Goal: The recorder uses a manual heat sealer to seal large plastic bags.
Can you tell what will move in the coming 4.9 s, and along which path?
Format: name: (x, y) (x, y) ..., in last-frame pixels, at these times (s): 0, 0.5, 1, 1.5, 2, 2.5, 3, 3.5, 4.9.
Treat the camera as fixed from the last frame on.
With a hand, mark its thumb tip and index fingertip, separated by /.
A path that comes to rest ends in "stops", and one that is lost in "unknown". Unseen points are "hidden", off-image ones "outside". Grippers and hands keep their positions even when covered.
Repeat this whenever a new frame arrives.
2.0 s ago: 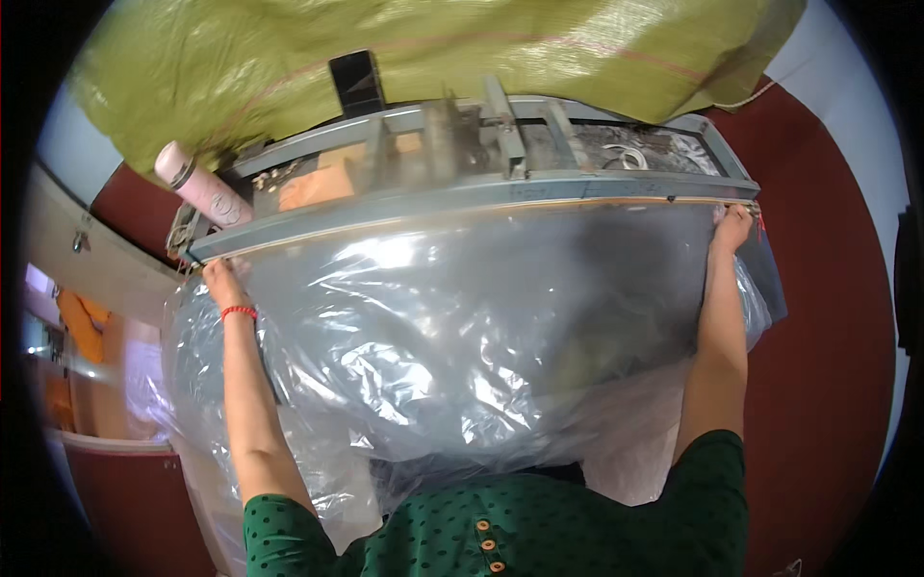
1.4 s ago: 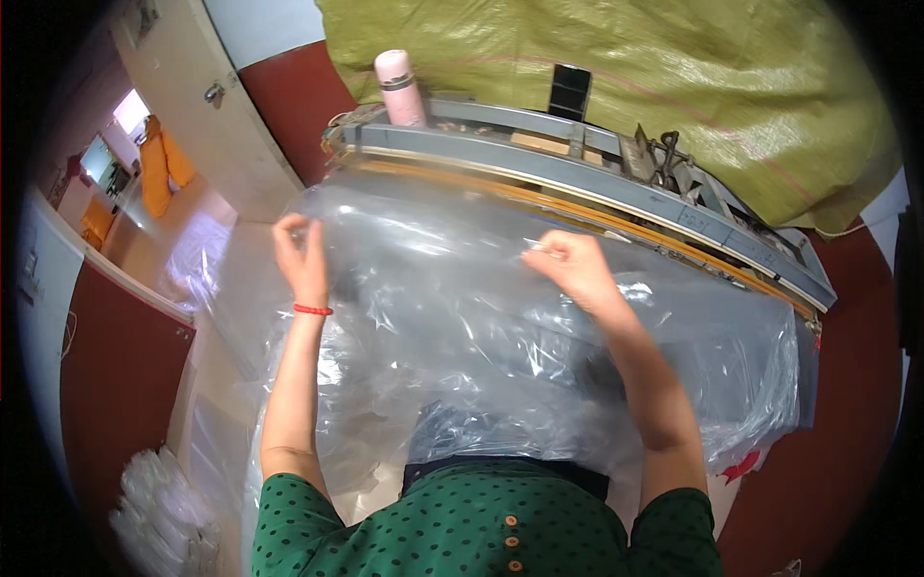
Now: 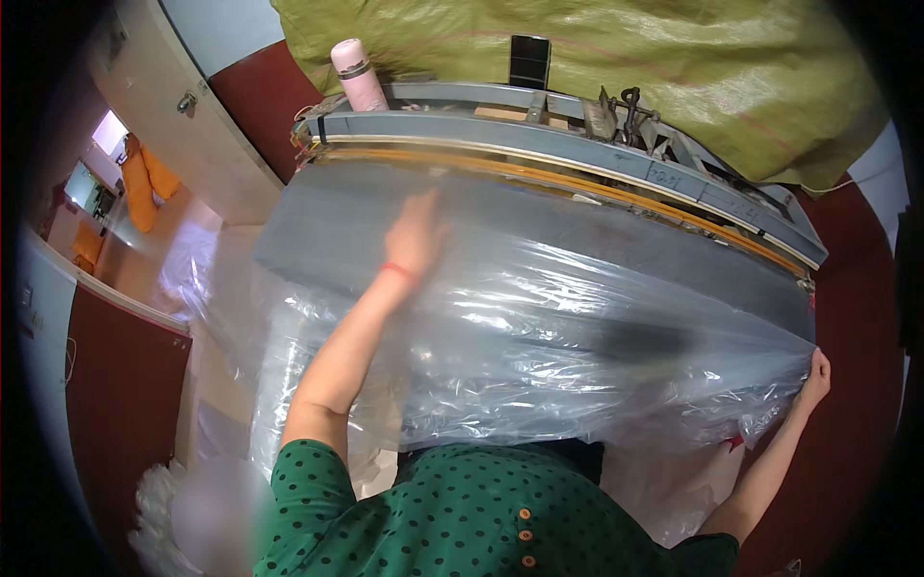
large clear plastic bag: (534, 346) (562, 309) (567, 309) (574, 328) (547, 366) (515, 374) (513, 348) (507, 314) (585, 311)
left hand: (446, 224)/(437, 202) (394, 159)/(396, 166) (379, 153)/(383, 163) (463, 196)/(462, 204) (555, 261)/(549, 265) (541, 263)/(546, 251) (326, 345)/(338, 348) (334, 245)/(328, 215) (365, 161)/(369, 171)
right hand: (818, 351)/(816, 349) (779, 266)/(777, 270) (777, 260)/(779, 262) (821, 337)/(822, 338) (592, 272)/(593, 241) (558, 248)/(547, 240) (774, 285)/(770, 287) (806, 337)/(805, 345) (806, 290)/(802, 294)

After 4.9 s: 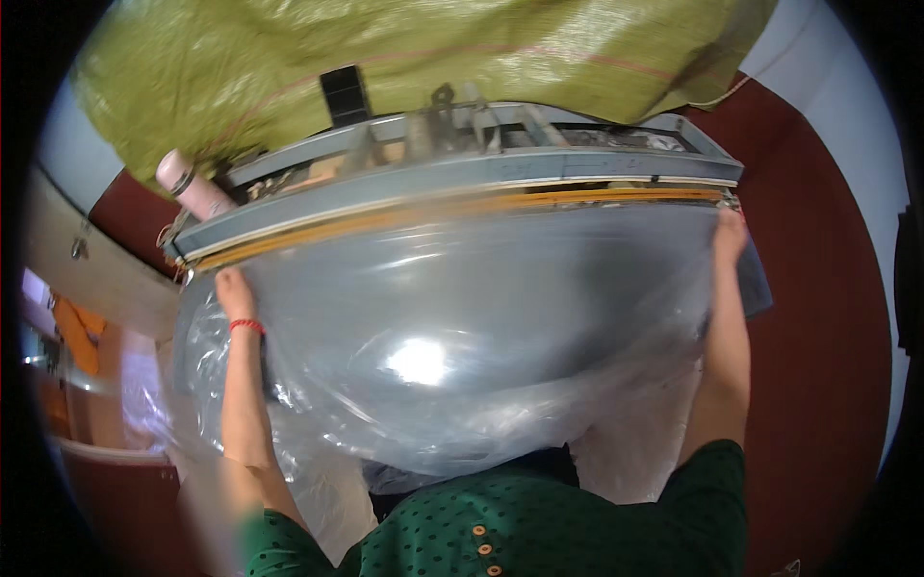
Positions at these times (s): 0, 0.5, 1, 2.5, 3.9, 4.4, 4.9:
large clear plastic bag: (476, 339) (466, 327) (416, 342) (424, 400) (450, 373) (453, 343) (443, 347)
left hand: (226, 268)/(234, 274) (218, 263)/(220, 271) (205, 289)/(203, 289) (277, 326)/(281, 328) (293, 275)/(286, 273) (247, 247)/(249, 255) (230, 270)/(240, 270)
right hand: (723, 208)/(720, 212) (701, 195)/(702, 198) (567, 162)/(578, 145) (706, 270)/(708, 275) (713, 261)/(713, 268) (657, 189)/(658, 195) (667, 195)/(665, 204)

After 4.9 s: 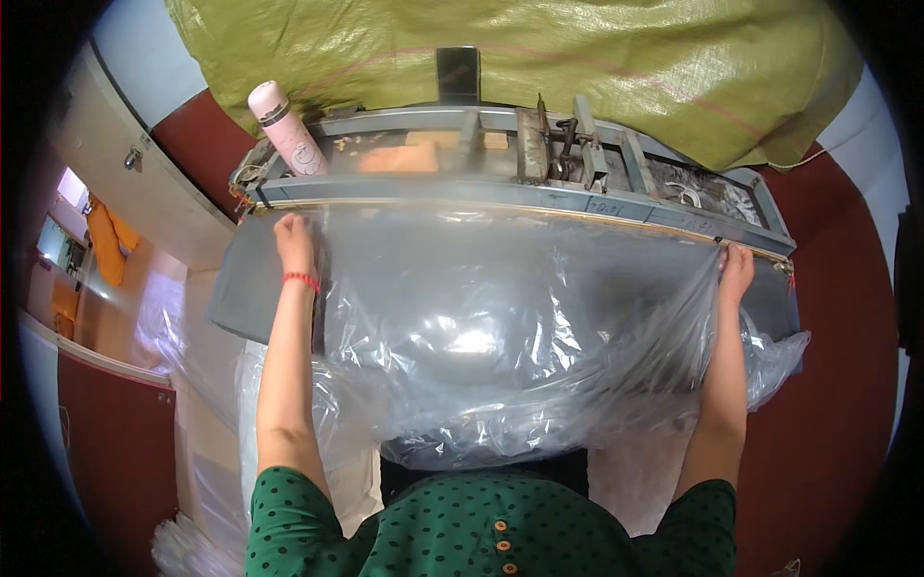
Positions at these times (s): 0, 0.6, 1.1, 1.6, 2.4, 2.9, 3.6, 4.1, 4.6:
large clear plastic bag: (513, 339) (499, 414) (435, 429) (420, 376) (407, 327) (381, 336) stops
large clear plastic bag: hidden hidden hidden hidden hidden (213, 381) (227, 408) (366, 410) (287, 296)
left hand: (297, 216)/(307, 218) (410, 319)/(406, 317) (400, 332)/(384, 310) (196, 327)/(197, 320) (227, 250)/(220, 244) (256, 401)/(257, 400) (208, 433)/(202, 434) (283, 454)/(285, 441) (213, 484)/(203, 475)
right hand: (733, 243)/(730, 250) (714, 359)/(718, 355) (412, 298)/(407, 290) (760, 262)/(755, 258) (779, 302)/(788, 308) (747, 220)/(750, 214) (268, 478)/(241, 445) (331, 357)/(338, 337) (528, 228)/(503, 216)

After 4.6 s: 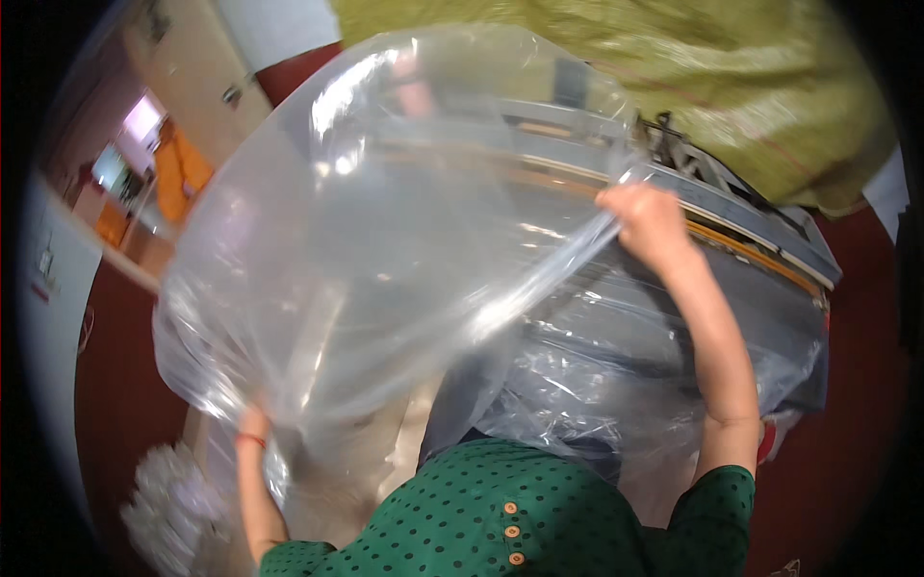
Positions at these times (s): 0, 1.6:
large clear plastic bag: (390, 238) (650, 357)
left hand: (246, 398)/(237, 387) (671, 283)/(675, 268)

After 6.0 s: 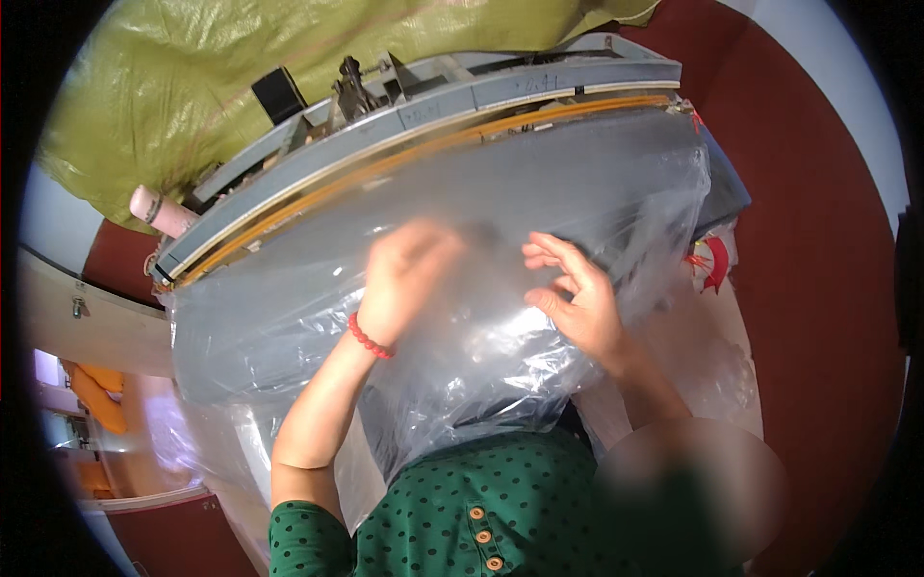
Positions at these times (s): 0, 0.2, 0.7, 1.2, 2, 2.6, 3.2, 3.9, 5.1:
large clear plastic bag: (469, 325) (464, 326) (468, 312) (519, 282) (391, 352) (362, 332) (390, 318) (410, 296) (380, 340)
left hand: (461, 248)/(456, 252) (415, 191)/(417, 197) (414, 196)/(412, 201) (396, 288)/(386, 292) (179, 405)/(175, 390) (207, 349)/(193, 341) (260, 257)/(258, 260) (209, 265)/(212, 271) (276, 365)/(246, 340)
right hand: (526, 302)/(540, 240) (489, 304)/(496, 228) (504, 207)/(494, 212) (681, 174)/(683, 177) (711, 156)/(717, 160) (705, 150)/(712, 157) (765, 155)/(759, 150) (630, 102)/(637, 108) (650, 170)/(660, 173)

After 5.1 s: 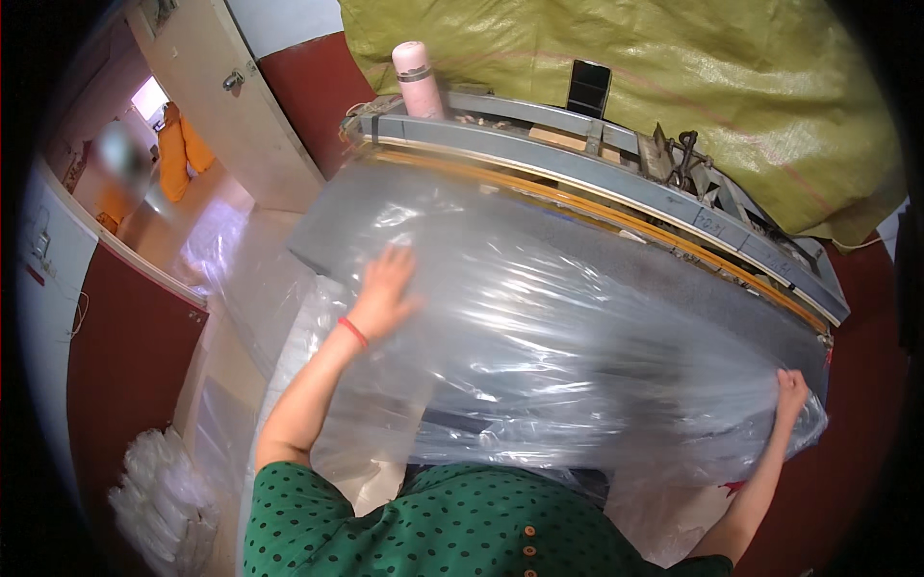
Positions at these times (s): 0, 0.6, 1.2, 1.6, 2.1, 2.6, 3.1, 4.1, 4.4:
large clear plastic bag: (534, 353) (543, 367) (553, 358) (553, 359) (553, 365) (550, 360) (583, 346) (630, 361) (599, 376)
left hand: (419, 299)/(409, 255) (436, 237)/(439, 223) (450, 256)/(446, 223) (445, 206)/(432, 199) (461, 271)/(465, 236) (444, 209)/(440, 194) (397, 162)/(396, 170) (350, 219)/(345, 212) (522, 458)/(538, 441)
right hand: (780, 372)/(784, 379) (796, 387)/(797, 399) (796, 389)/(796, 401) (798, 391)/(797, 402) (799, 392)/(798, 403) (800, 390)/(798, 401) (798, 319)/(795, 325) (823, 406)/(835, 416) (815, 419)/(816, 420)

